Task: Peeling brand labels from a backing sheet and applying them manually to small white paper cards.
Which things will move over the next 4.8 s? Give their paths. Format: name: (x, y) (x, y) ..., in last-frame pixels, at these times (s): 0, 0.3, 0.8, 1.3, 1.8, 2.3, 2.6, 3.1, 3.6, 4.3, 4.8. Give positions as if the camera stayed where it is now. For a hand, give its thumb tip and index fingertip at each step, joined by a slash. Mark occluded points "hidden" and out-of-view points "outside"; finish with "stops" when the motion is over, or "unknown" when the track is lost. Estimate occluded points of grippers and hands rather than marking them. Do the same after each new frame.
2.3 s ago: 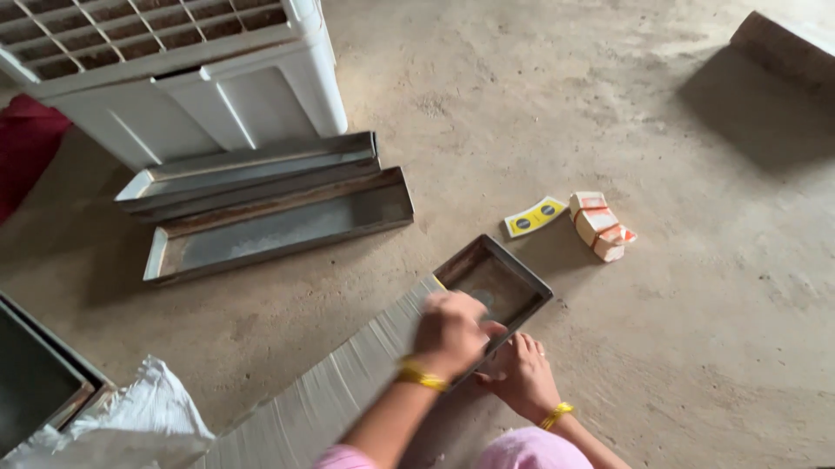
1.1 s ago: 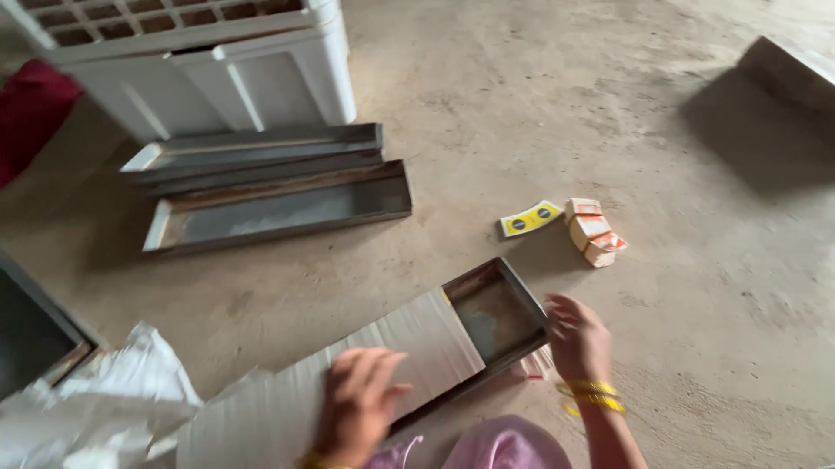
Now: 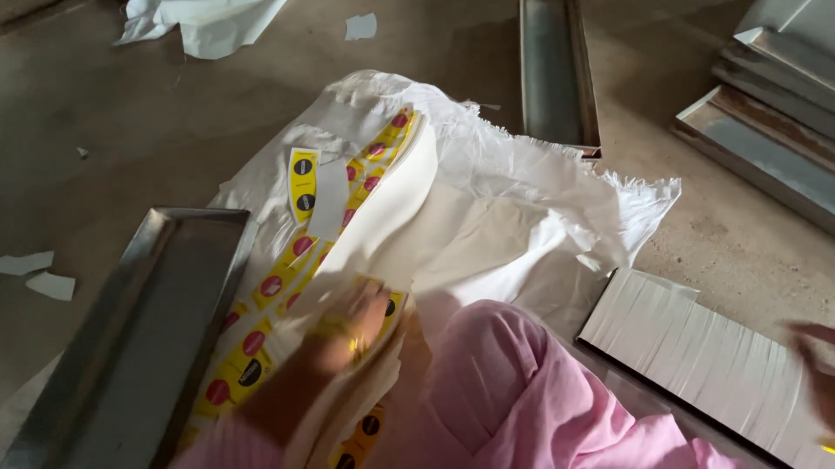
two-wide stack of yellow labels: (368, 319) (361, 323) (356, 320) (354, 316) (353, 316) (350, 316) (355, 318) (372, 317) (354, 319) (350, 316) (355, 309)
left hand: (379, 299)/(382, 291) (372, 294)/(382, 287) (376, 274)/(381, 270) (365, 269)/(371, 266) (374, 264)/(380, 265) (365, 278)/(369, 273) (354, 291)/(369, 291) (361, 307)/(362, 308) (270, 310)/(270, 302) (281, 340)/(280, 314) (273, 338)/(273, 320)
right hand: (753, 332)/(747, 324) (552, 300)/(536, 286) (458, 331)/(447, 318) (412, 364)/(418, 360) (413, 367)/(419, 362) (410, 369)/(417, 362) (414, 368)/(422, 364) (369, 346)/(392, 288) (323, 295)/(349, 295) (336, 289)/(337, 287) (365, 246)/(371, 265)

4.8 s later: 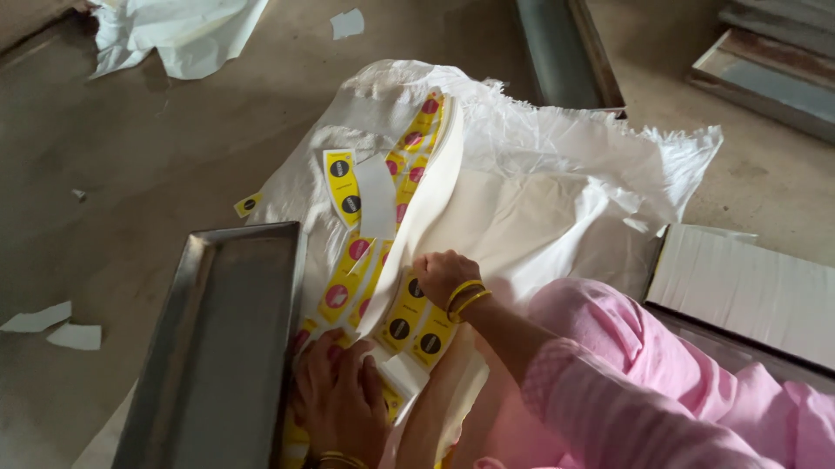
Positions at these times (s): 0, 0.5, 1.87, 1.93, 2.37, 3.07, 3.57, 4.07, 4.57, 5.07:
two-wide stack of yellow labels: (421, 317) (423, 315) (424, 317) (425, 319) (424, 314) (725, 352) (820, 416) outside outside outside
left hand: (370, 364)/(366, 345) (370, 356)/(369, 344) (375, 359)/(372, 350) (376, 366)/(373, 356) (377, 358)/(376, 350) (441, 365)/(441, 332) (828, 385)/(814, 384) outside outside outside
right hand: (420, 252)/(425, 270) (416, 245)/(421, 275) (422, 251)/(423, 277) (425, 249)/(426, 278) (426, 248)/(427, 274) (761, 264)/(782, 271) outside outside outside outside

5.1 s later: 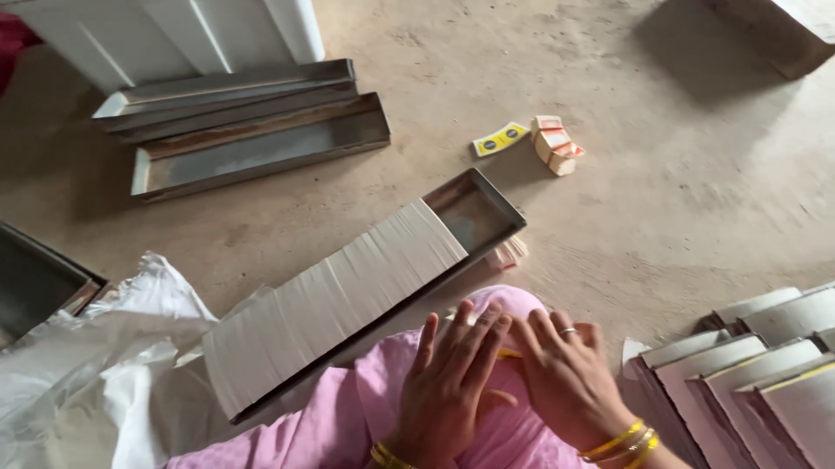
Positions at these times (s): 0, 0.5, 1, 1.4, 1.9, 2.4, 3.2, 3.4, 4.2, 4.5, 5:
two-wide stack of yellow labels: (502, 341) (503, 334) (522, 333) (539, 353) (525, 343) (507, 336) (521, 340) (518, 343) (457, 189) (444, 215) (445, 218)
left hand: (507, 397)/(482, 319) (407, 365)/(417, 352) (502, 296)/(483, 250) (523, 301)/(503, 288) (520, 301)/(504, 282) (438, 322)/(458, 285) (477, 338)/(479, 281) (480, 342)/(508, 295) (369, 319)/(365, 296) (357, 322)/(352, 302) (453, 258)/(434, 224)
right hand: (513, 361)/(507, 312) (520, 360)/(517, 311) (526, 360)/(525, 318) (632, 329)/(562, 310) (516, 372)/(525, 304) (520, 364)/(523, 313) (529, 372)/(527, 316) (538, 372)/(530, 320) (465, 198)/(473, 196) (446, 221)/(459, 223) (447, 205)/(448, 210)

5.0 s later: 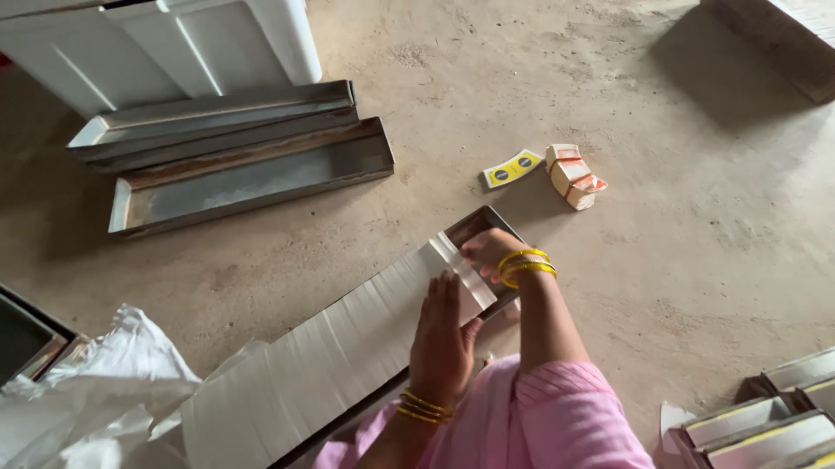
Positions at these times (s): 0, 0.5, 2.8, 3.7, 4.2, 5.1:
left hand: (475, 322)/(453, 282) (497, 314)/(459, 261) outside unknown
right hand: (465, 251)/(465, 254) (459, 253)/(448, 239) unknown

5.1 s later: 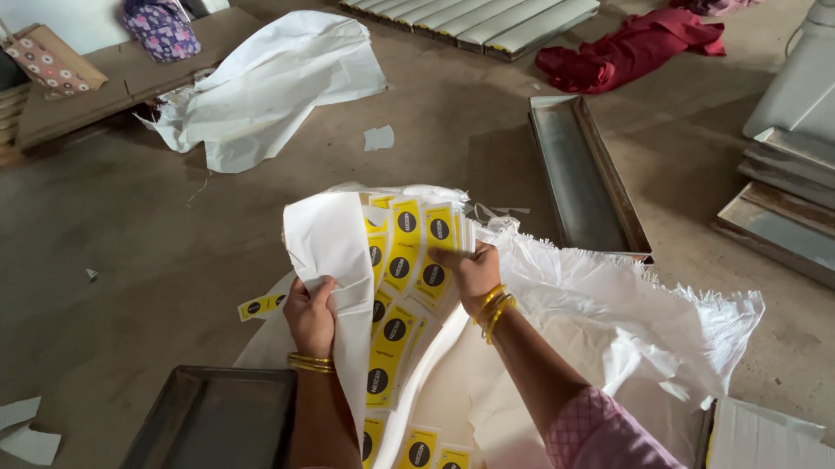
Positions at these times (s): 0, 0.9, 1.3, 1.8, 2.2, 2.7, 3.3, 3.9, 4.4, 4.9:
three-wide stack of yellow labels: (417, 248) (416, 240) (422, 249) (421, 252) (423, 252) (428, 263) (418, 265) (414, 259) (413, 252) (680, 363)
yellow label sheets with pink circles: (337, 293) (333, 284) (330, 285) (333, 283) (335, 284) (333, 282) (335, 279) (341, 275) (339, 270) (330, 276)
left hand: (330, 279)/(325, 272) (319, 273)/(306, 263) (319, 273)/(302, 259) (320, 273)/(297, 256) (321, 273)/(294, 258) (319, 272)/(293, 258) (321, 272)/(295, 256) (326, 272)/(310, 261) (320, 276)/(306, 267) (302, 274)/(298, 261)
right hand: (433, 251)/(434, 240) (409, 219)/(407, 217) (413, 200)/(415, 201) (396, 227)/(427, 216) (440, 242)/(417, 214) (430, 233)/(434, 229) (362, 210)/(407, 225) (373, 206)/(410, 214) (387, 197)/(409, 204) (651, 265)/(638, 269)

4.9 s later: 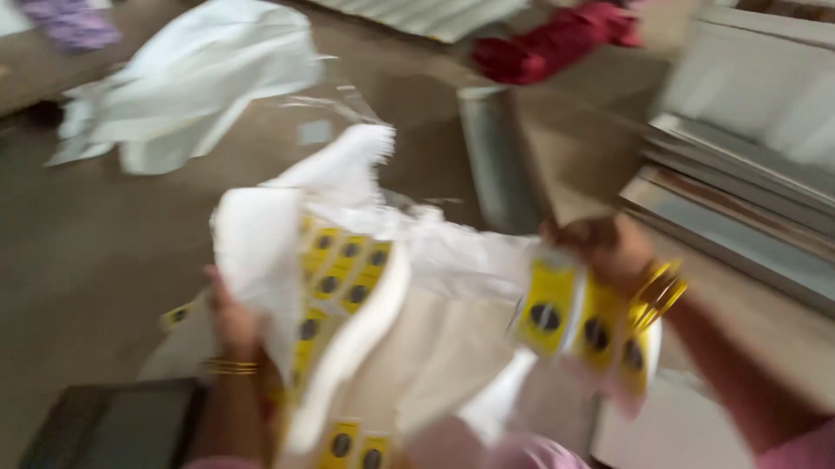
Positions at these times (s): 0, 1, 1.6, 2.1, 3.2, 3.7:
three-wide stack of yellow labels: (587, 319) outside outside outside outside outside
yellow label sheets with pink circles: (261, 280) outside stops
left hand: (237, 282)/(233, 268) outside outside outside outside outside
right hand: (556, 235)/(549, 240) outside outside outside outside outside

